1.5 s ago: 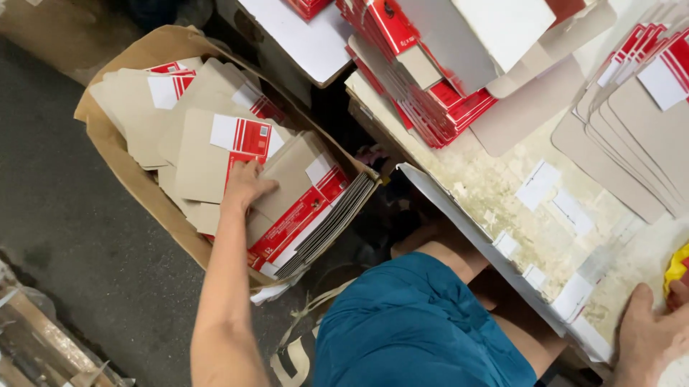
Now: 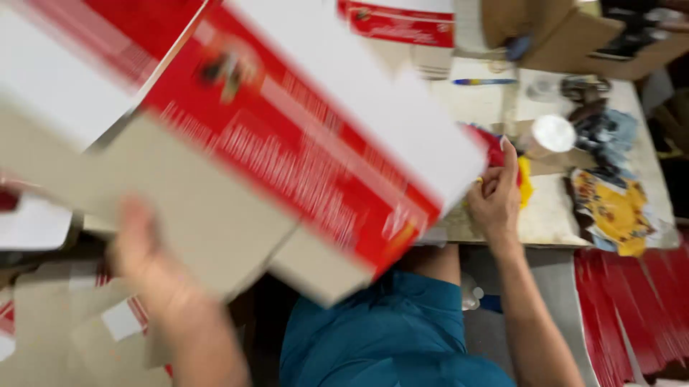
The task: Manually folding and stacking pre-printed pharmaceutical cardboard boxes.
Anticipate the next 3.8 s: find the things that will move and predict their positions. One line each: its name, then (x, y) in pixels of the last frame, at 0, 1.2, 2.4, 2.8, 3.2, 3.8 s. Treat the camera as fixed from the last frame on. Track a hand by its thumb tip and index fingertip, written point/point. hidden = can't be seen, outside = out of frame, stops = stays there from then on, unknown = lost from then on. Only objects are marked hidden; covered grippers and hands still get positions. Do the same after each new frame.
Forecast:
red and yellow cloth pad: (506, 167) (483, 157) (473, 177) (474, 171) (481, 165) (490, 111)
red and white printed carton: (242, 151) (361, 66) stops
red and white printed carton: hidden (136, 348) (188, 196) (356, 51) (368, 44) (363, 61)
left hand: (131, 211)/(146, 188) (205, 329)/(184, 310) (75, 236)/(76, 184) (332, 84)/(328, 83) (359, 106)/(363, 108) (327, 96)/(276, 43)
right hand: (478, 185)/(507, 141) (486, 197)/(500, 169) (471, 200)/(499, 159) (471, 198)/(502, 158) (487, 182)/(515, 141) (454, 88)/(498, 55)

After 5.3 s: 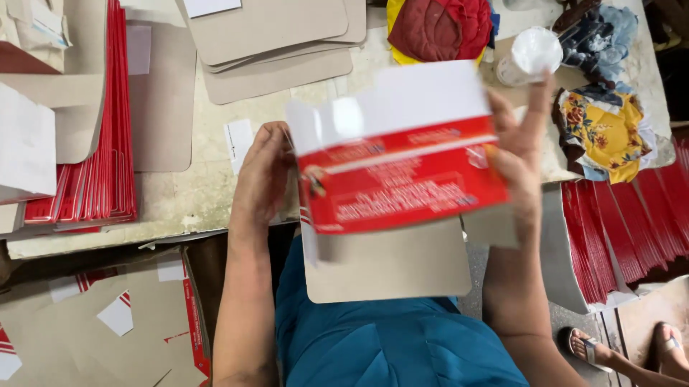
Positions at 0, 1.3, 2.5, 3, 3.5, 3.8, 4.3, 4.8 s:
red and white printed carton: (393, 188) (353, 194) (368, 189) (362, 188) (347, 201) (356, 195) (379, 198) (351, 179)
left hand: (279, 131)/(298, 128) (286, 180)/(253, 134) (328, 189)/(281, 159) (333, 192)/(289, 166) (340, 127)/(340, 93) (368, 182)/(356, 185) (382, 182)/(372, 181) (327, 141)/(321, 116)
right hand: (481, 147)/(540, 67) (465, 134)/(496, 82) (414, 132)/(404, 120) (377, 150)/(357, 130) (397, 174)/(430, 74) (378, 156)/(358, 62) (428, 94)/(424, 36) (388, 103)/(400, 49)

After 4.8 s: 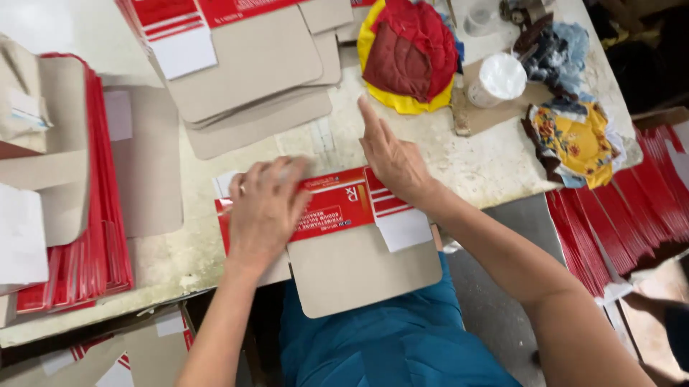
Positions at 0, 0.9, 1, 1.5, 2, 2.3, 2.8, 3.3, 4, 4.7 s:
red and white printed carton: (237, 45) (321, 216) (327, 217) (356, 225) (405, 209) (340, 233) (317, 231) (335, 220) (333, 224) (326, 233)
red and white printed carton: (334, 226) hidden hidden hidden (315, 180) stops
left hand: (305, 190)/(296, 166) (317, 194)/(302, 158) (314, 193)/(297, 158) (266, 190)/(245, 161) (279, 189)/(285, 172) (240, 201)/(266, 171) (241, 209)/(210, 172) (310, 235)/(244, 192) (308, 239)/(249, 198) (315, 240)/(280, 204)
right hand: (362, 142)/(366, 94) (385, 228)/(367, 167) (402, 182)/(420, 115) (475, 144)/(522, 61) (516, 124)/(567, 27) (393, 178)/(415, 104) (366, 192)/(394, 129) (394, 164)/(418, 106) (438, 148)/(420, 144) (371, 182)/(366, 152)

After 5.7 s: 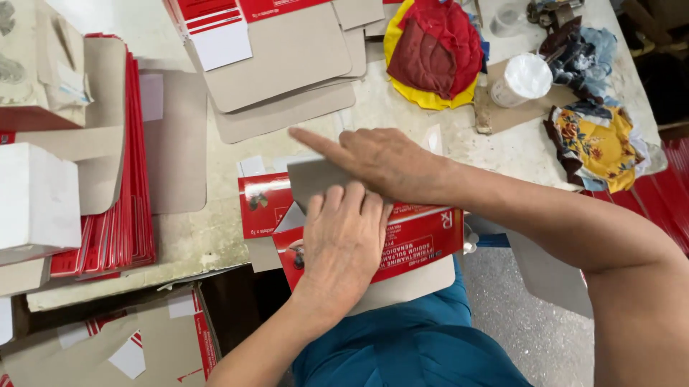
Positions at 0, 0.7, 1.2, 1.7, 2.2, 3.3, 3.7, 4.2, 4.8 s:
red and yellow cloth pad: (434, 52) (434, 52) (434, 52) (433, 46) (420, 160) (427, 56) stops
red and white printed carton: (371, 242) (347, 236) (354, 230) (357, 231) (353, 232) (353, 233) (313, 225) (262, 216) (262, 216)
red and white printed carton: (274, 38) (274, 38) (274, 38) (274, 38) (274, 38) (272, 35) (326, 211) (410, 204) (341, 234)
left hand: (390, 204)/(373, 206) (334, 209)/(309, 184) (347, 221)/(316, 187) (353, 221)/(316, 189) (352, 220)/(318, 190) (353, 216)/(326, 168) (342, 214)/(319, 192) (274, 192)/(268, 171) (226, 215)/(260, 170)
right hand: (346, 173)/(301, 120) (378, 163)/(394, 117) (410, 201)/(433, 138) (418, 81)/(420, 30) (423, 171)/(426, 98) (312, 91)/(268, 37) (390, 221)/(356, 178) (510, 149)/(566, 80) (386, 193)/(422, 110)

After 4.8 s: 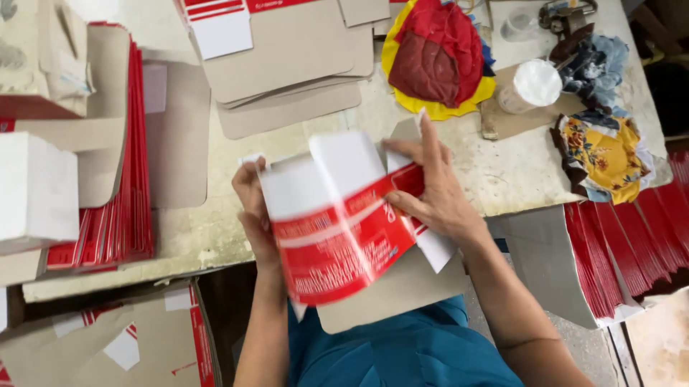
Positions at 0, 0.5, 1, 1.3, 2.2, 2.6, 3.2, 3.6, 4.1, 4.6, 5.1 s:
red and white printed carton: (355, 231) (358, 213) (393, 208) (379, 209) (379, 209) (373, 207) (370, 216) (392, 227) (402, 227) (387, 228) (366, 224)
left hand: (241, 207)/(274, 164) (258, 194)/(256, 169) (346, 227)/(286, 175) (341, 228)/(287, 178) (340, 227)/(285, 191) (347, 220)/(292, 195) (356, 152)/(366, 119) (402, 224)/(384, 225) (403, 203)/(385, 199) (362, 202)/(351, 205) (383, 211)/(359, 157)
right hand: (398, 194)/(439, 113) (395, 180)/(434, 116) (433, 160)/(466, 101) (557, 115)/(541, 95) (462, 143)/(450, 136) (321, 187)/(286, 171) (445, 170)/(520, 113) (410, 196)/(392, 105) (428, 169)/(414, 97) (430, 166)/(447, 106) (353, 120)/(354, 54)

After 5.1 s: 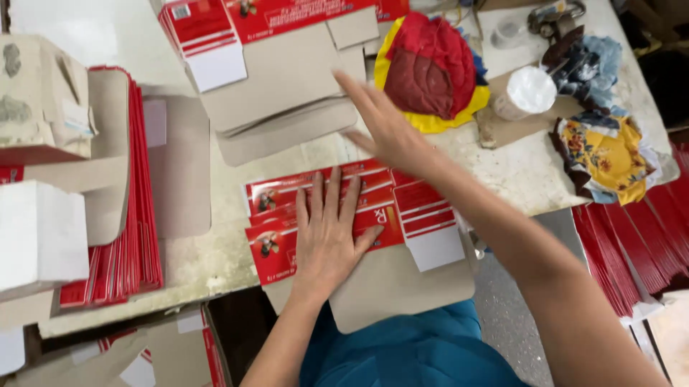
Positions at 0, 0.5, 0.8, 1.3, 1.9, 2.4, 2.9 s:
red and white printed carton: (361, 202) (361, 202) (361, 202) (373, 187) (368, 210) (333, 215) hidden
red and white printed carton: (318, 183) (318, 183) (318, 183) (367, 167) (368, 196) (350, 202) hidden
red and white printed carton: (361, 249) (359, 247) (355, 244) (349, 236) (346, 252) (343, 255) (323, 200)
red and white printed carton: (271, 45) (278, 32) (288, 49) (293, 36) (293, 36) (295, 27) (291, 5)
left hand: (380, 229)/(352, 176) (381, 228)/(352, 175) (376, 223)/(353, 172) (364, 222)/(327, 147) (357, 237)/(333, 192) (338, 234)/(325, 198) (314, 164)/(294, 157)
right hand: (343, 137)/(339, 73) (316, 85)/(272, 48) (343, 111)/(329, 48) (578, 174)/(610, 145) (317, 148)/(276, 89) (295, 112)/(243, 94) (299, 57)/(243, 13)

